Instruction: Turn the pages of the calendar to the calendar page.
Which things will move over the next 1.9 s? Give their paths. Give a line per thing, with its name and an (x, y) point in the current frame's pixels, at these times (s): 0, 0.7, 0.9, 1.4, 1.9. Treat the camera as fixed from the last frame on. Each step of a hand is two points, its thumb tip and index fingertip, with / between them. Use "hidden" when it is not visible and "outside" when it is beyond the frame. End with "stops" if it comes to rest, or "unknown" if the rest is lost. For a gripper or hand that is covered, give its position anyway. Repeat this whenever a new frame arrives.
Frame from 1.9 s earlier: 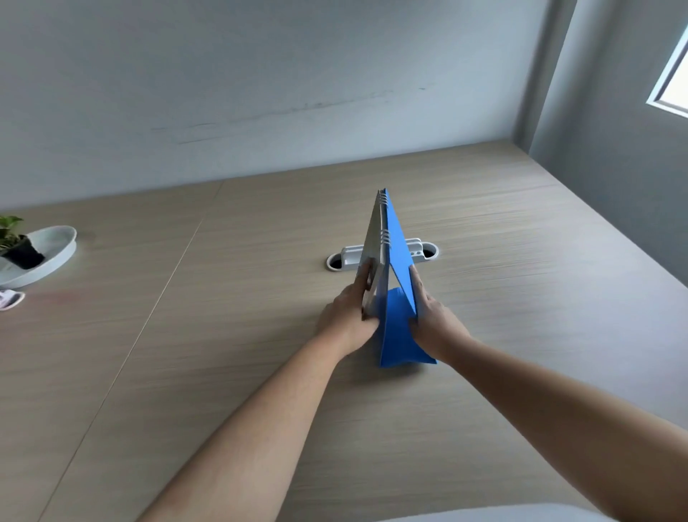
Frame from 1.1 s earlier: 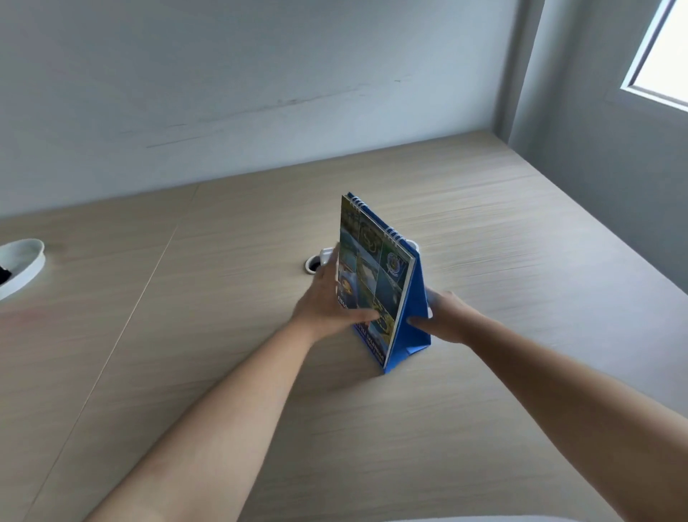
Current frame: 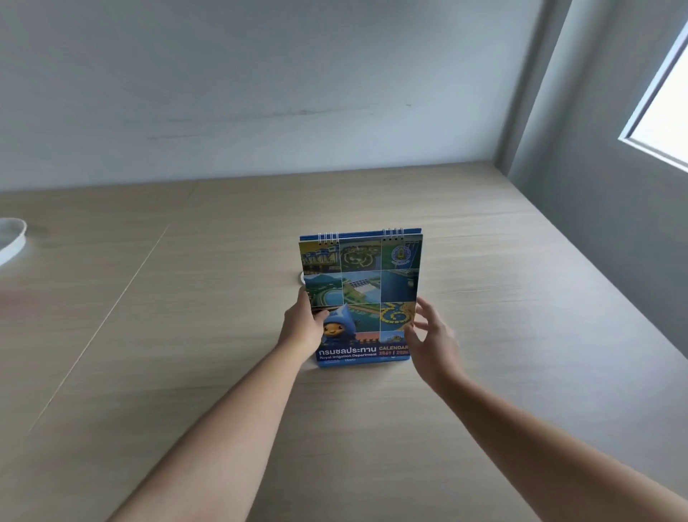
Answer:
blue spiral-bound desk calendar: (362, 299) (368, 314) (379, 318) (373, 284) (371, 302)
left hand: (326, 308)/(313, 289) (298, 321)/(315, 289) (333, 294)/(329, 283) (326, 292)/(328, 276) (323, 287)/(328, 273)
right hand: (407, 324)/(413, 295) (417, 313)/(420, 330) (438, 284)/(432, 266) (417, 205)/(418, 212) (406, 263)/(405, 269)

